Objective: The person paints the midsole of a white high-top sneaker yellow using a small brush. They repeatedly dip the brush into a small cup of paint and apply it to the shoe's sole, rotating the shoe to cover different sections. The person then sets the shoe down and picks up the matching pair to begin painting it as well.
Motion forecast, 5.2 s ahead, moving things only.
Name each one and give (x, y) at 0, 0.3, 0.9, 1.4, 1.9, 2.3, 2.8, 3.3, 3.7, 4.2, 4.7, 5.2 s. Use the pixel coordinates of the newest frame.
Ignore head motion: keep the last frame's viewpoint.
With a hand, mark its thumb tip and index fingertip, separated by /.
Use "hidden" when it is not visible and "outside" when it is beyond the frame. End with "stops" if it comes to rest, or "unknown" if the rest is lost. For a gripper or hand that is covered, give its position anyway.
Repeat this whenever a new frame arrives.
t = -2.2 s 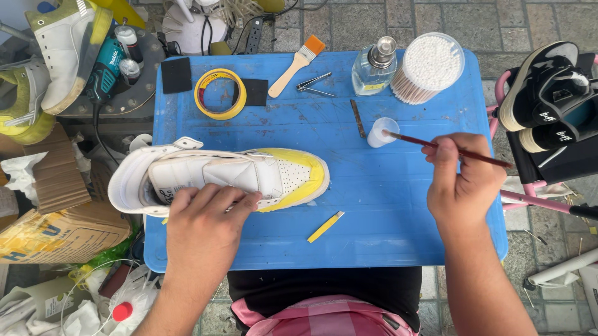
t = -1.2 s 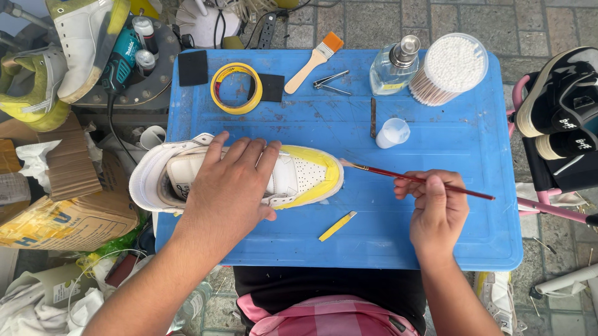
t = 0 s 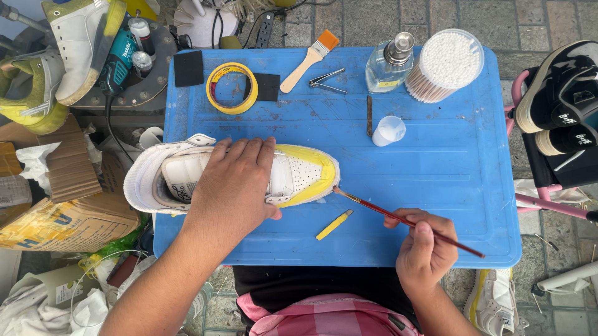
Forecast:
white high-top sneaker with yellow tape: (233, 175) (232, 175) (233, 175) (234, 175) (233, 175) (234, 175) (228, 162) stops
thin red-handled paintbrush: (408, 222) (421, 207) (423, 210) (417, 201) (405, 198) (417, 205) (426, 193) (418, 201) (415, 202) (406, 205) (413, 202) (416, 219)
left hand: (275, 222)/(269, 138) (269, 220)/(263, 136) (267, 219)/(260, 143) (268, 218)/(262, 141) (270, 219)/(262, 140) (260, 211)/(264, 145) (241, 181)/(258, 130) (240, 171)/(262, 135) (241, 177)/(253, 147) (241, 177)/(255, 146) (240, 178)/(255, 147) (235, 183)/(257, 146)
right hand: (425, 223)/(416, 218) (438, 208)/(428, 204) (440, 210)/(431, 209) (432, 195)/(419, 198) (417, 199)/(409, 195) (433, 206)/(422, 203) (454, 201)/(437, 196) (436, 206)/(427, 198) (434, 205)/(422, 197) (425, 206)/(414, 202) (430, 206)/(419, 201) (431, 217)/(420, 215)

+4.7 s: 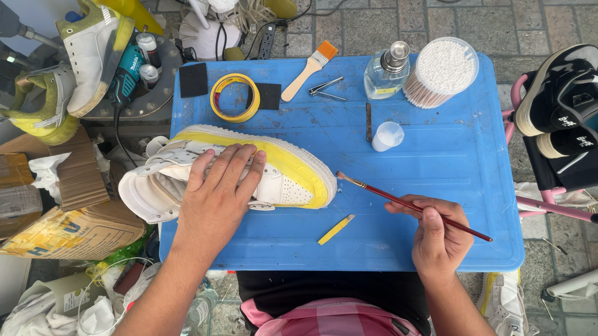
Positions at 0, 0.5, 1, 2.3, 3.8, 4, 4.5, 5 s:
thin red-handled paintbrush: (414, 206) (417, 223) (426, 196) (392, 184) (395, 159) (401, 158) (414, 175) (416, 175)
left hand: (243, 185)/(258, 154) (238, 189)/(260, 153) (241, 193)/(260, 153) (242, 190)/(258, 159) (249, 204)/(259, 164) stops
right hand: (431, 210)/(420, 205) (433, 221)/(422, 219) (446, 193)/(431, 195) (405, 190)/(402, 182) (418, 153)/(406, 153) (426, 154)/(413, 154) (432, 167)/(421, 166) (435, 169)/(421, 171)

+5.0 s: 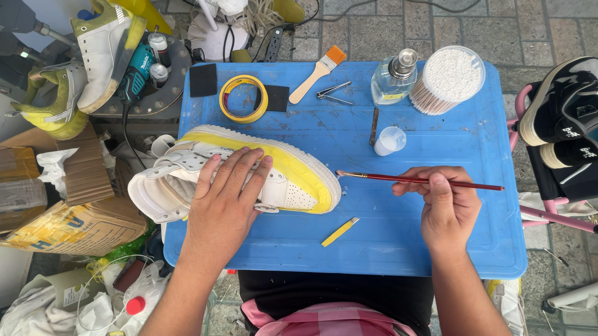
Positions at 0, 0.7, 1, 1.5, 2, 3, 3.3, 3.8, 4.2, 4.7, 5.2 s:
white high-top sneaker with yellow tape: (237, 173) (237, 173) (237, 172) (237, 171) (241, 166) (250, 150) (250, 149) (252, 149) (251, 150) (254, 164) (259, 159)
thin red-handled paintbrush: (420, 180) (415, 180) (419, 214) (409, 210) (423, 201) (441, 148) (456, 144) (486, 152) (478, 152) (432, 176) (412, 168)
left hand: (255, 206)/(266, 159) (255, 207)/(267, 158) (255, 207)/(266, 158) (255, 208)/(267, 156) (258, 202)/(278, 139) (263, 196)/(290, 127) (264, 194)/(292, 127) (217, 173)/(200, 156) (220, 186)/(216, 153) (234, 178)/(212, 163) (237, 164)/(211, 157)
right hand: (439, 175)/(425, 176) (439, 176)/(424, 176) (432, 215)/(425, 209) (418, 213)/(413, 206) (434, 205)/(428, 197) (436, 140)/(438, 142) (453, 135)/(446, 144) (518, 153)/(490, 160) (512, 153)/(484, 159) (466, 177)/(445, 178) (430, 177)/(423, 165)

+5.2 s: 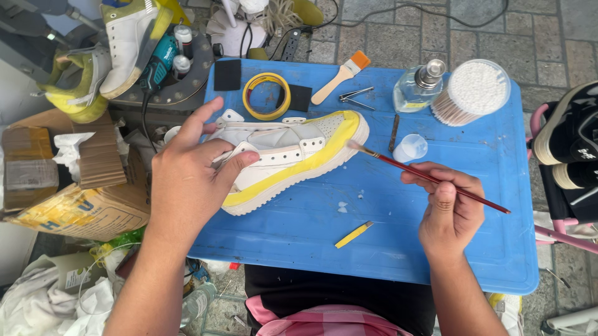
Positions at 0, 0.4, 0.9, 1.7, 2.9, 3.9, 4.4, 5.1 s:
white high-top sneaker with yellow tape: (278, 157) (278, 154) (287, 153) (287, 149) (288, 153) (287, 145) stops
thin red-handled paintbrush: (429, 177) (423, 188) (367, 221) (376, 214) (386, 200) (360, 233) (357, 242) (359, 232)
left hand: (257, 160)/(232, 150) (261, 146)/(246, 137) (262, 146)/(251, 137) (263, 143)/(253, 134) (264, 146)/(256, 139) (266, 142)/(251, 133) stops
right hand: (447, 187)/(440, 175) (439, 201)/(432, 183) (374, 240)/(374, 223) (385, 230)/(380, 214) (387, 207)/(388, 202) (364, 244)/(362, 236) (366, 250)/(363, 240) (372, 242)/(367, 233)

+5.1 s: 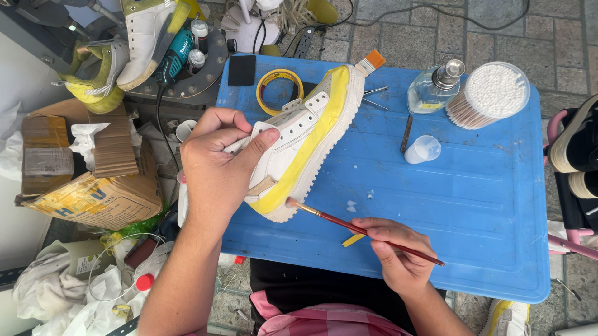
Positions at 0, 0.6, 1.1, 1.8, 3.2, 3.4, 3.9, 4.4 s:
white high-top sneaker with yellow tape: (296, 142) (257, 180) (252, 194) (250, 200) (267, 144) (267, 150) (278, 153) (288, 132)
thin red-handled paintbrush: (365, 232) (444, 212) (516, 174) (510, 168) (518, 170) (516, 170) (510, 168) (499, 161)
left hand: (274, 137)/(261, 126) (265, 197)/(242, 208) (250, 235)/(229, 239) (186, 274)/(204, 254) (322, 125)/(322, 124) (333, 135)/(331, 136) (284, 194)/(280, 162) (290, 117)/(296, 103)
right hand: (378, 242)/(373, 234) (470, 223)/(460, 213) (534, 183)/(530, 179) (556, 182)/(531, 179) (557, 183)/(532, 180) (556, 185)/(533, 183) (558, 184)/(531, 182) (555, 180)/(526, 178)

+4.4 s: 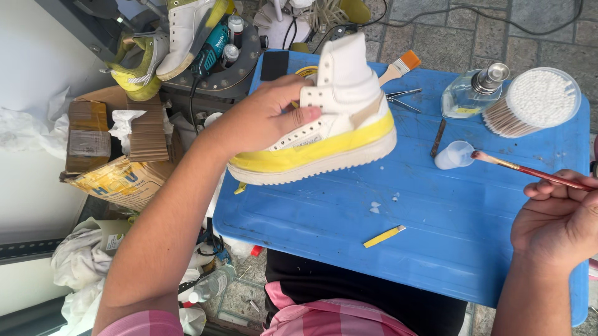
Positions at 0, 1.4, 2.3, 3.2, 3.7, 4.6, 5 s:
white high-top sneaker with yellow tape: (318, 129) (323, 132) (326, 137) (328, 121) (323, 120) (312, 125) (318, 131)
thin red-handled paintbrush: (540, 174) (513, 172) (493, 162) (468, 160) (456, 159) (452, 166) (453, 165)
left hand: (322, 114)/(328, 100) (325, 103)/(326, 93) (325, 104)/(328, 100) (299, 108)/(304, 95) (285, 129)/(284, 108) (271, 138)/(270, 114) (278, 147)/(273, 127)
right hand: outside/(570, 194) (505, 167)/(507, 170) (525, 172)/(509, 167) (503, 174)/(489, 166) (491, 170)/(475, 163) stops

